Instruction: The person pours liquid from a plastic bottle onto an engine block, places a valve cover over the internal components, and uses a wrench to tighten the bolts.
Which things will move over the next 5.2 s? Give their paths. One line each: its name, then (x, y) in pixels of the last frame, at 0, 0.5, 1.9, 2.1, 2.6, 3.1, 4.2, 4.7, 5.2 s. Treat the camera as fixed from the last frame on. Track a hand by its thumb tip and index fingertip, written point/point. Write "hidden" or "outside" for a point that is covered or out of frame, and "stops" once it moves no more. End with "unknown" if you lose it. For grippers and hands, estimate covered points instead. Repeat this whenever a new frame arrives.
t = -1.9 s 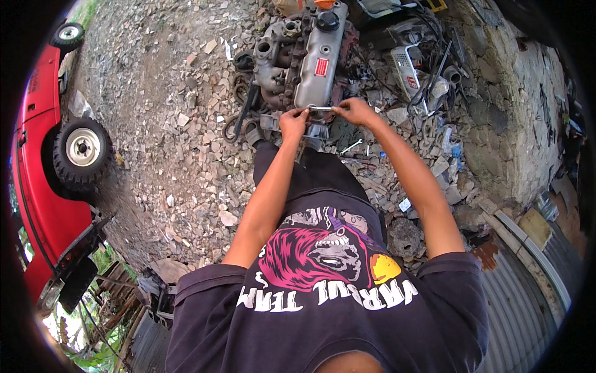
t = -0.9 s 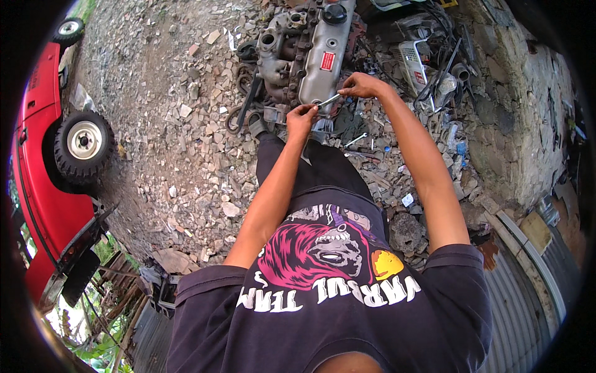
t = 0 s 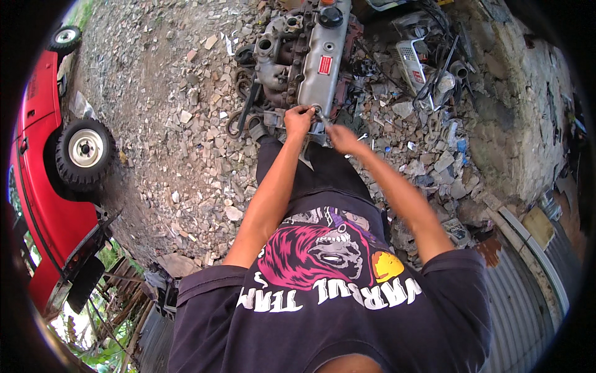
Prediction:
silver combination wrench: (327, 125) (319, 129) (322, 123) (325, 122) (333, 105) (334, 104) (334, 106) (334, 104) (336, 109)
right hand: (324, 126)/(327, 133) (318, 130)/(315, 145) (322, 121)/(323, 138) (324, 121)/(330, 134) (327, 108)/(348, 106) (325, 107)/(348, 106) (328, 108)/(349, 107) (327, 106)/(347, 103) (324, 110)/(345, 113)

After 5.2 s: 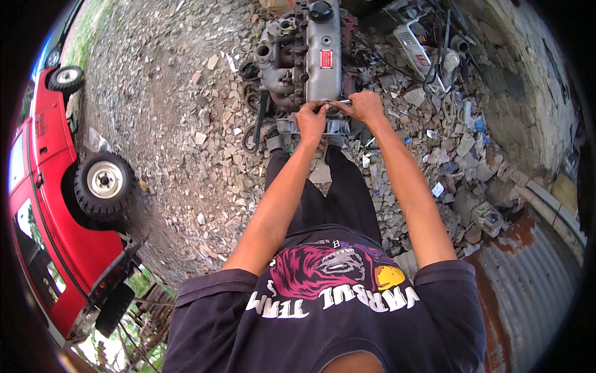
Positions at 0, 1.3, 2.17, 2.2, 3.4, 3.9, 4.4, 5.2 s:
silver combination wrench: (346, 103) (344, 121) (344, 96) (344, 96) (340, 98) (345, 104) (347, 108) (364, 118)
right hand: (335, 105)/(357, 105) (335, 113)/(349, 131) (337, 104)/(354, 97) (337, 103)/(353, 95) (348, 100)/(348, 99) (349, 108)/(351, 110) (347, 112)/(354, 112) (358, 120)/(366, 124)

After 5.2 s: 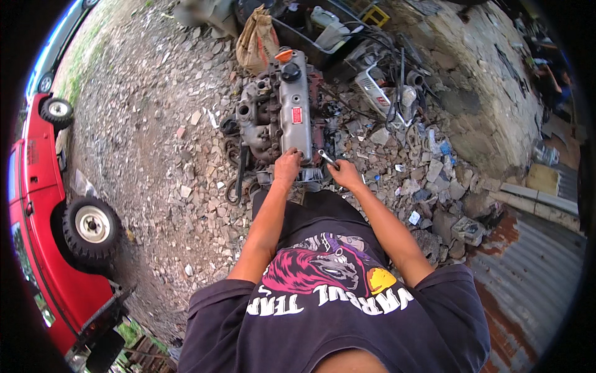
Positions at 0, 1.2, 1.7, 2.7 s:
silver combination wrench: (332, 163) (313, 241) (346, 252) (346, 206)
left hand: (299, 159)/(300, 154) (317, 226)/(319, 229) (352, 243)/(354, 240) (352, 188)/(355, 188)
right hand: (328, 165)/(334, 168) (310, 248)/(307, 247) (369, 271)/(364, 271) (389, 208)/(384, 211)

